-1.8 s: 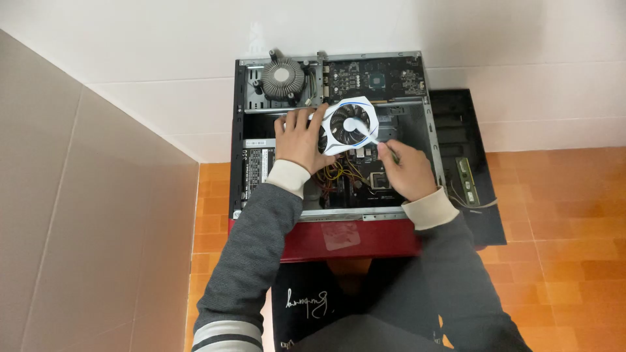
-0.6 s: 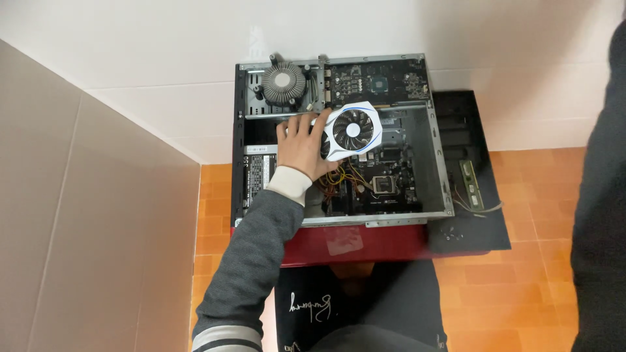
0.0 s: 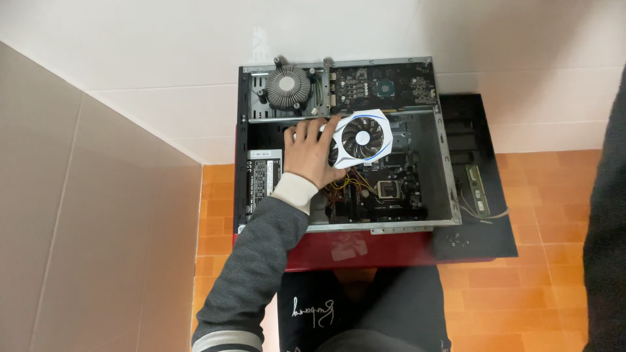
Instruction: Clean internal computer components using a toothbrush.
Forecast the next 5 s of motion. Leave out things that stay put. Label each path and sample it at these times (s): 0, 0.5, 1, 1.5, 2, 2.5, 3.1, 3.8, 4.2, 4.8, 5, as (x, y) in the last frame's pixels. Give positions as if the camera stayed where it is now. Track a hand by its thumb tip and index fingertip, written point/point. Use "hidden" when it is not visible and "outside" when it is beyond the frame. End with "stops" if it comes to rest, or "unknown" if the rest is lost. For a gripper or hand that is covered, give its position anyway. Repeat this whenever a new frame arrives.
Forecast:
white dual-fan graphics card cooler: (344, 141) (352, 152) (349, 156) (361, 153) (354, 167) (343, 164) (345, 167) (344, 172) (345, 171) (348, 165) (349, 167)
white and green toothbrush: hidden hidden (367, 139) (398, 140) (384, 155) (371, 163) (365, 169) stops
left hand: (343, 172)/(336, 117) (337, 179)/(355, 127) (351, 147)/(375, 140) (326, 154)/(319, 111) (329, 138)/(335, 130) (323, 134)/(323, 123) (326, 136)/(329, 121) (328, 139)/(333, 126) stops

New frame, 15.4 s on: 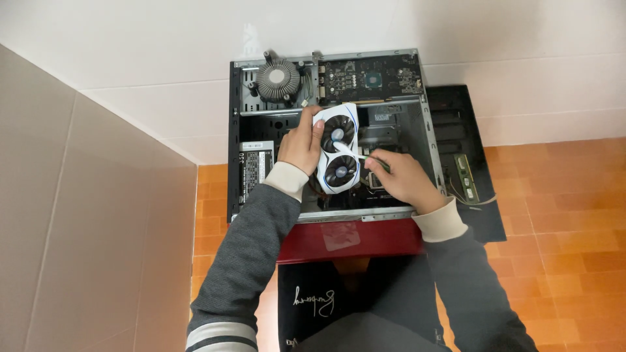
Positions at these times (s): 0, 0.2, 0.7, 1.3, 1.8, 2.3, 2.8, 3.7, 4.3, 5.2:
white dual-fan graphics card cooler: (337, 151) (338, 150) (337, 149) (338, 151) (337, 151) (337, 150) (337, 150) (337, 150) (338, 150) (352, 160)
white and green toothbrush: (361, 157) (368, 151) (372, 147) (366, 151) (372, 144) (372, 142) (370, 142) (361, 154) (363, 150) (379, 125)
left hand: (320, 121)/(322, 111) (320, 121)/(322, 110) (320, 121)/(323, 110) (321, 123)/(325, 112) (322, 124)/(325, 113) (324, 125)/(327, 114) (323, 123)/(326, 112) (324, 123)/(327, 112) (326, 123)/(328, 112) (358, 154)/(352, 138)
right hand: (372, 161)/(370, 169) (375, 157)/(373, 164) (377, 155)/(374, 164) (373, 155)/(372, 165) (375, 152)/(373, 160) (376, 152)/(374, 158) (373, 152)/(371, 158) (370, 157)/(369, 165) (372, 156)/(371, 165) (347, 182)/(376, 147)

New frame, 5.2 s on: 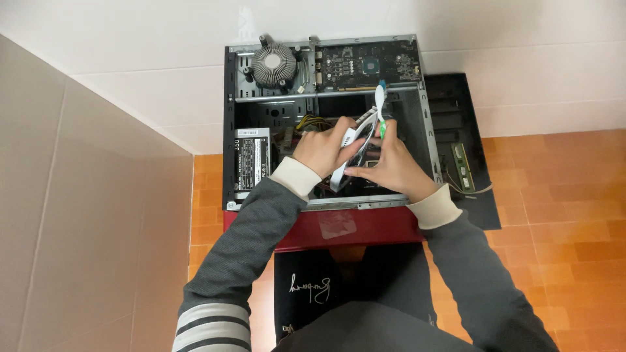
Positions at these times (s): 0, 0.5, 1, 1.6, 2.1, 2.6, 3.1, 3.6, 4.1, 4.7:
white dual-fan graphics card cooler: (352, 150) (366, 145) (373, 133) (361, 120) (344, 99) stops
white and green toothbrush: (380, 114) (402, 109) (431, 107) (431, 110) (381, 123) (377, 120) stops
left hand: (358, 143)/(352, 127) (372, 159)/(360, 127) (363, 177)/(358, 117) (349, 158)/(335, 97) (339, 133)/(316, 80) (331, 135)/(316, 81) (332, 130)/(315, 78) (334, 131)/(312, 79) (332, 133)/(312, 80) (328, 135)/(314, 80)
right hand: (346, 172)/(376, 136) (353, 162)/(389, 128) (360, 158)/(400, 113) (367, 150)/(405, 117) (384, 131)/(380, 144) (379, 133)/(376, 143) stops

